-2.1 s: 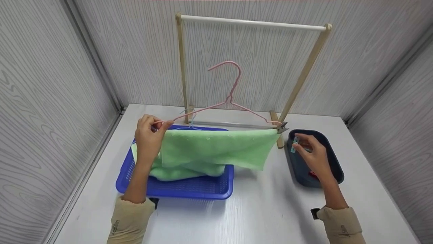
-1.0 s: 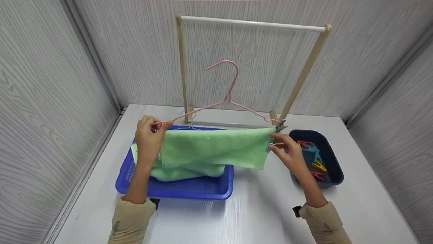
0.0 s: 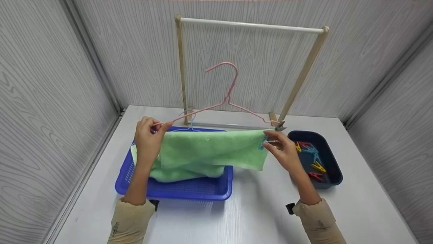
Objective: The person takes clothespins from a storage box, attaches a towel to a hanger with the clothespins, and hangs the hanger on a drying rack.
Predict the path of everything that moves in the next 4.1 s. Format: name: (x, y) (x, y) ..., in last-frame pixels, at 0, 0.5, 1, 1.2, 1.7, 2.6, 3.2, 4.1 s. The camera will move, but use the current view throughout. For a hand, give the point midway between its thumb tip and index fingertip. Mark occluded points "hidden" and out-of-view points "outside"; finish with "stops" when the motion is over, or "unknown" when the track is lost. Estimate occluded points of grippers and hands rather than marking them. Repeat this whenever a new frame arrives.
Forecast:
light blue clothespin: (262, 142) (259, 140) (253, 140) (248, 141) (241, 144) (234, 144) (226, 143) (220, 140)
right hand: (263, 135) (259, 134) (252, 133) (249, 135) (241, 138) (234, 139) (225, 138) (219, 135)

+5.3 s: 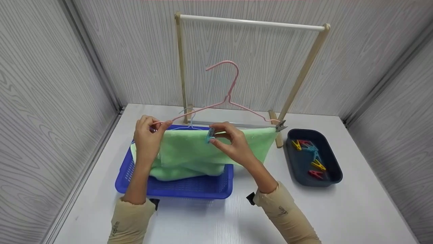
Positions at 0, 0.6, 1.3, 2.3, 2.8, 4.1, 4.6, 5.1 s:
light green towel: (214, 149) (213, 151) (210, 152) (209, 152) (206, 153) (203, 157) (229, 145) (229, 149)
light blue clothespin: (210, 136) (204, 133) (199, 133) (190, 129) (186, 130) (176, 128) (172, 131) (170, 133)
right hand: (209, 131) (204, 130) (198, 129) (192, 125) (188, 125) (180, 125) (176, 127) (171, 129)

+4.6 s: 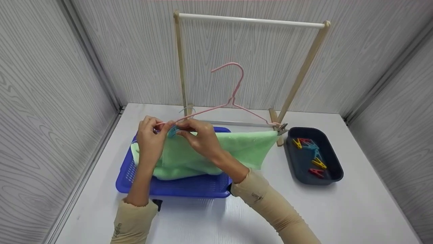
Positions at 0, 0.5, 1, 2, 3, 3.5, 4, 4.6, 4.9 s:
light green towel: (229, 144) (229, 148) (230, 149) (215, 152) (217, 152) (217, 151) (217, 151) (219, 151) (227, 152)
light blue clothespin: (172, 131) (170, 133) (169, 133) (165, 135) (165, 136) (164, 136) (164, 136) (166, 136) (171, 136)
gray clothespin: (282, 129) (284, 132) (285, 136) (283, 132) (282, 132) (282, 131) (283, 132) (286, 132) (292, 131)
left hand: (166, 123) (165, 121) (161, 123) (156, 125) (156, 125) (155, 125) (154, 125) (157, 124) (157, 123)
right hand: (176, 126) (170, 129) (171, 129) (210, 125) (273, 113) (293, 116) (283, 126) (284, 127) (289, 126)

